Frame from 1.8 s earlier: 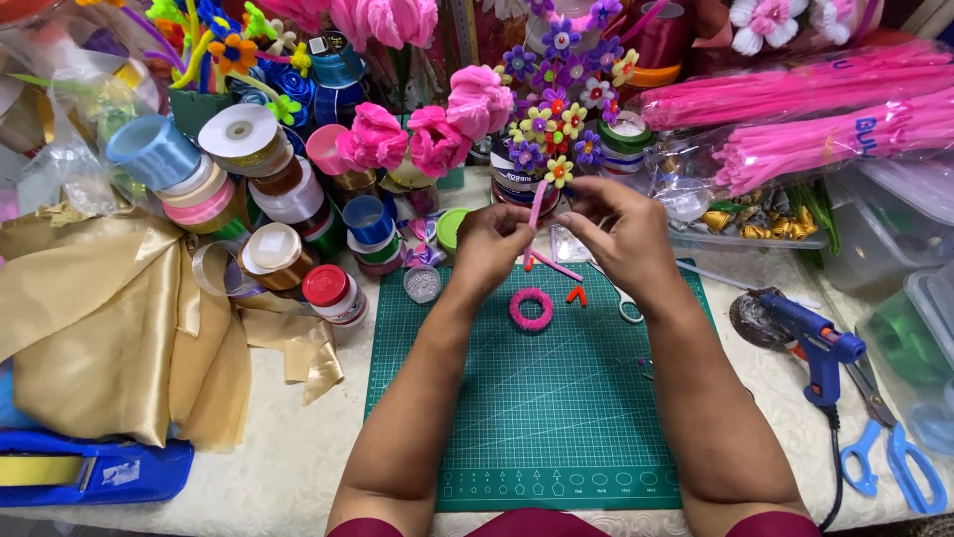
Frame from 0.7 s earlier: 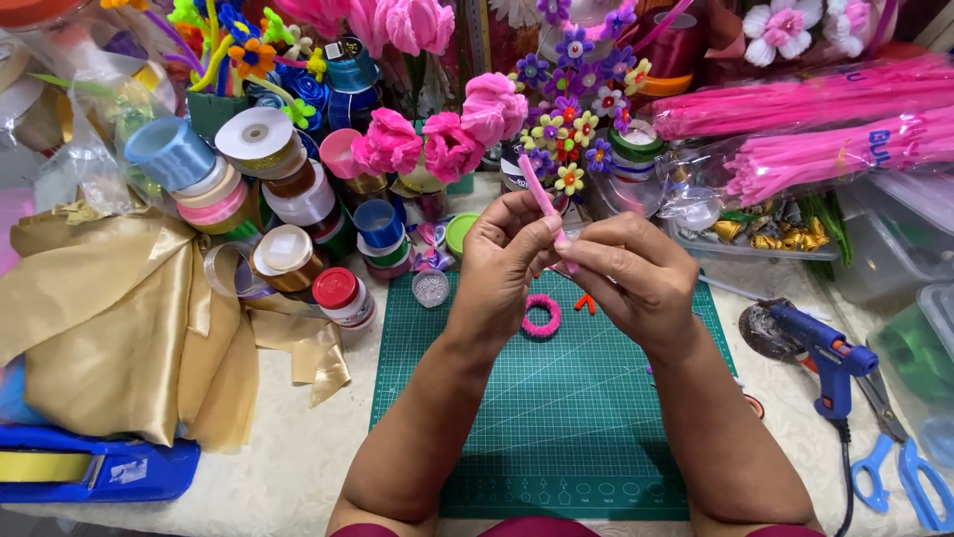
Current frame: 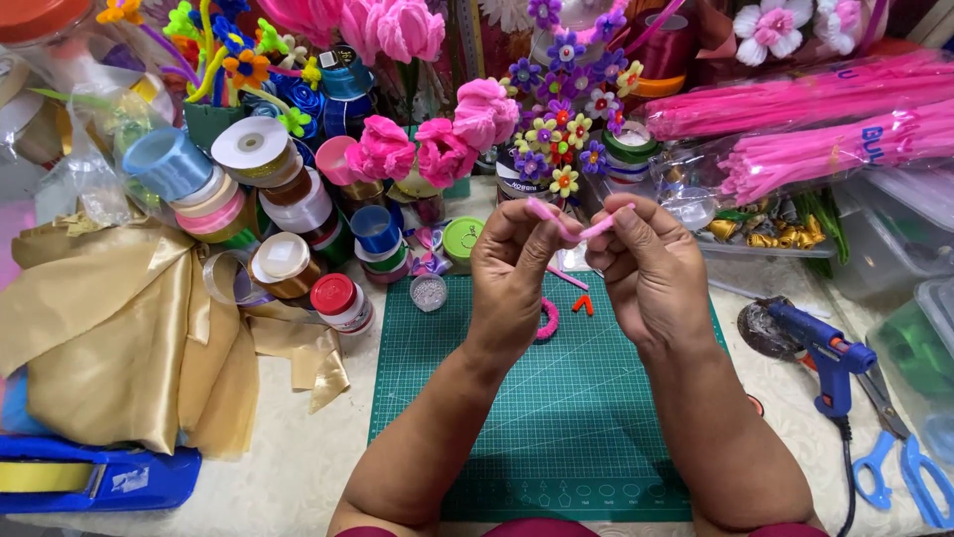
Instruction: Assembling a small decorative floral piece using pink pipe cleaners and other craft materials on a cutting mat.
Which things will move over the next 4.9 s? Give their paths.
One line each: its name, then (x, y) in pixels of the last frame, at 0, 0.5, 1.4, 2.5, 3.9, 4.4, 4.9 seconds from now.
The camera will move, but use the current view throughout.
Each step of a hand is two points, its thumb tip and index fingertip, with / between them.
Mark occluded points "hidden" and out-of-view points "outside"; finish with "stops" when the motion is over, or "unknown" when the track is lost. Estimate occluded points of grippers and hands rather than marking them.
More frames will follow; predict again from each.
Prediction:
short light pink pipe cleaner: (572, 237) (585, 238) (577, 234) (583, 234) (584, 218) stops
left hand: (552, 220)/(553, 215) (565, 226)/(564, 220) (564, 229)/(556, 207) (590, 235)/(583, 207) (582, 234)/(578, 213) stops
right hand: (617, 211)/(610, 204) (608, 216)/(633, 196) (593, 224)/(605, 203) (612, 230)/(605, 217) (601, 234)/(587, 232) (605, 246)/(596, 243) (603, 240)/(594, 237)

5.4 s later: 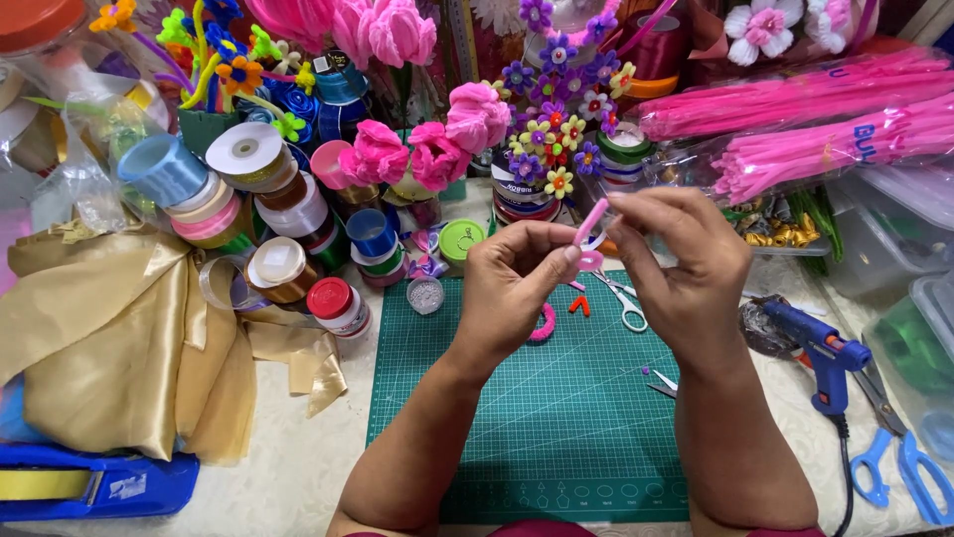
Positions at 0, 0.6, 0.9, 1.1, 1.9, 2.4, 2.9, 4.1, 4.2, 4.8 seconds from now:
short light pink pipe cleaner: (586, 239) (582, 264) (583, 255) (585, 251) (590, 251) (585, 243) (587, 249) (570, 242) stops
left hand: (584, 250)/(580, 231) (579, 259)/(556, 228) (576, 254)/(553, 224) (578, 253)/(556, 224) (582, 252)/(560, 225) (583, 246)/(552, 220) (584, 249)/(549, 224) (561, 247)/(528, 215) (558, 244)/(526, 212) (568, 247)/(522, 195)
right hand: (606, 222)/(600, 207) (586, 238)/(589, 240) (597, 224)/(586, 234) (604, 224)/(592, 228) (592, 242)/(599, 220) (588, 238)/(603, 214) (587, 248)/(590, 231) (571, 248)/(567, 250) (567, 249)/(567, 249) (571, 241)/(573, 240)

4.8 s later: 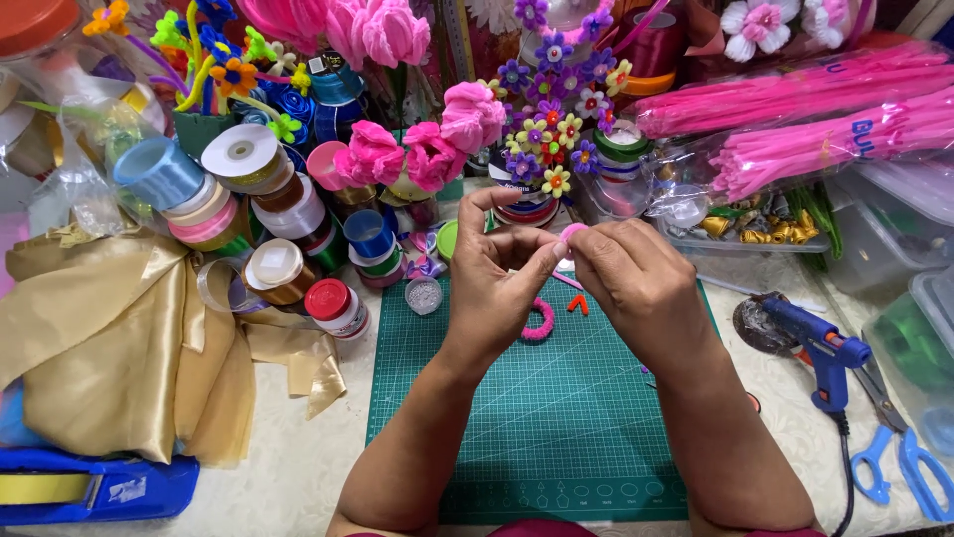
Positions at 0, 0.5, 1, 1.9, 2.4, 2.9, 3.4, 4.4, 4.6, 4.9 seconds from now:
short light pink pipe cleaner: (571, 236) (575, 232) (587, 241) (591, 250) (585, 241) (569, 230) (576, 238) (582, 238) stops
left hand: (564, 246)/(518, 194) (582, 247)/(564, 213) (593, 260)/(585, 236) (594, 262)/(592, 252) (583, 246)/(585, 242) (568, 236)/(566, 229) (562, 235)/(566, 237) (579, 245)/(580, 242) (587, 249)/(587, 244) (589, 248)/(588, 245)
right hand: (567, 240)/(569, 239) (581, 234)/(576, 236) (589, 243)/(588, 248) (596, 248)/(596, 254) (589, 238)/(591, 243) (573, 227)/(569, 231) (576, 247)/(581, 212) (584, 249)/(584, 230) (589, 237)/(586, 229) (587, 234)/(586, 227)

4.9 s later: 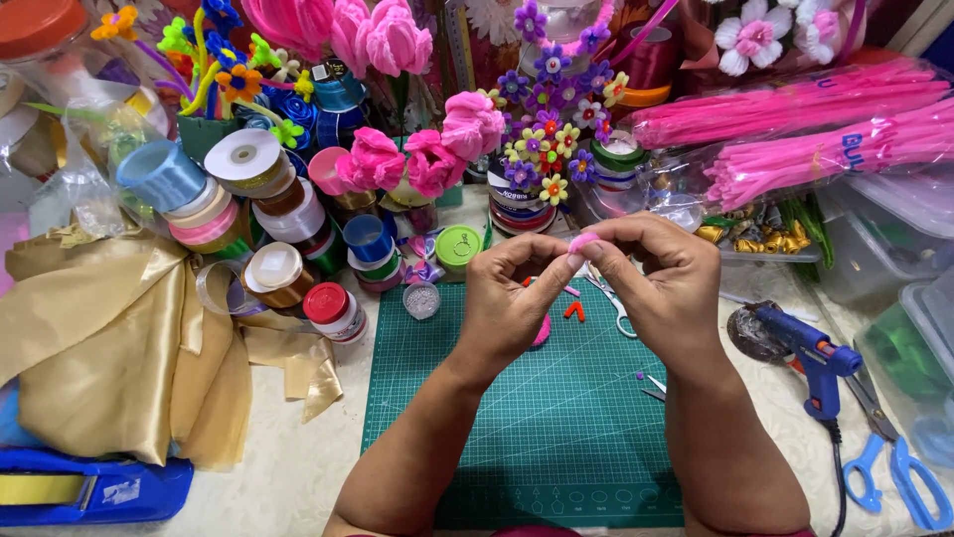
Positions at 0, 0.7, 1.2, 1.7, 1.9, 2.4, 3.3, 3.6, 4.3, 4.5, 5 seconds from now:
short light pink pipe cleaner: (583, 243) (581, 240) (580, 240) (580, 242) (590, 249) (589, 281) (586, 249) (591, 249) (566, 244) (563, 245) (545, 239)
left hand: (586, 255)/(585, 252) (588, 245)/(584, 243) (585, 250)/(584, 252) (590, 252)/(586, 257) (592, 261)/(590, 266) (583, 288)/(581, 294) (586, 261)/(586, 259) (593, 263)/(591, 262) (569, 248)/(568, 235) (571, 248)/(570, 236) (546, 228)/(551, 236)
right hand: (584, 241)/(583, 234) (588, 238)/(588, 244) (588, 241)/(585, 242) (591, 243)/(588, 243) (596, 258)/(589, 233) (585, 294)/(579, 265) (586, 258)/(586, 243) (589, 248)/(590, 252) (568, 249)/(579, 236) (566, 246)/(572, 237) (558, 245)/(555, 238)

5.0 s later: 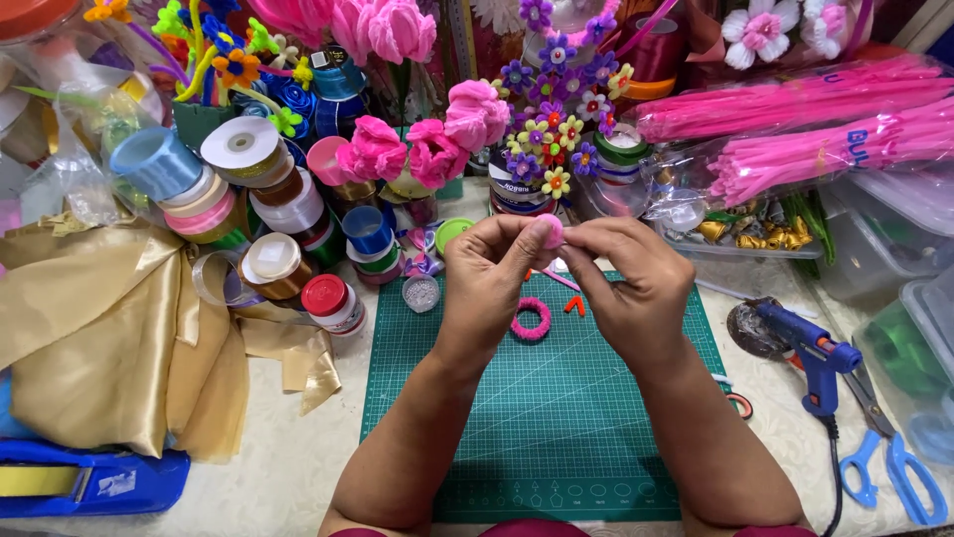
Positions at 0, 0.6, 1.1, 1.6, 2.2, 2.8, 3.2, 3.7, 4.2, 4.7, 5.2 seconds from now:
short light pink pipe cleaner: (549, 231) (551, 233) (547, 232) (553, 239) (555, 246) (567, 239) (569, 229) (572, 245) (592, 285) (585, 273) (585, 265)
left hand: (550, 220)/(555, 228) (560, 227)/(559, 239) (553, 224)/(556, 239) (558, 229)/(558, 240) (558, 233)/(561, 244) (551, 231)/(547, 205) (576, 242)/(535, 181) (585, 259)/(543, 187) (597, 304)/(560, 208) (592, 287)/(544, 198) (589, 279)/(543, 191)
right hand: (562, 238)/(560, 230) (564, 236)/(557, 234) (563, 236)/(556, 236) (551, 240)/(553, 232) (549, 253)/(554, 226) (577, 240)/(577, 230) (588, 226)/(587, 219) (585, 239)/(578, 239) (600, 282)/(576, 272) (587, 274)/(583, 269) (585, 258)/(588, 267)

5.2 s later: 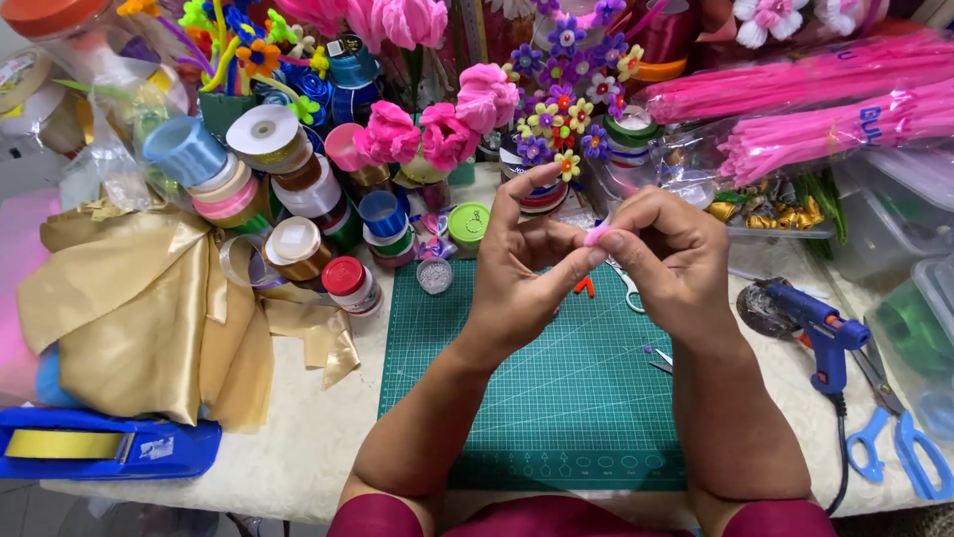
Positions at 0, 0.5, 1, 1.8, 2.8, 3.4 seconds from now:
short light pink pipe cleaner: (596, 236) (593, 218) (603, 220) (596, 224) (560, 267) (555, 272)
left hand: (600, 249)/(556, 164) (596, 232)/(541, 161) (607, 235)/(545, 166) (593, 237)/(541, 164) (545, 249)/(490, 179) (291, 201)/(261, 175)
right hand: (597, 229)/(599, 238) (598, 213)/(598, 224) (604, 216)/(606, 227) (599, 221)/(599, 227) (562, 260)/(562, 266) (682, 314)/(682, 290)

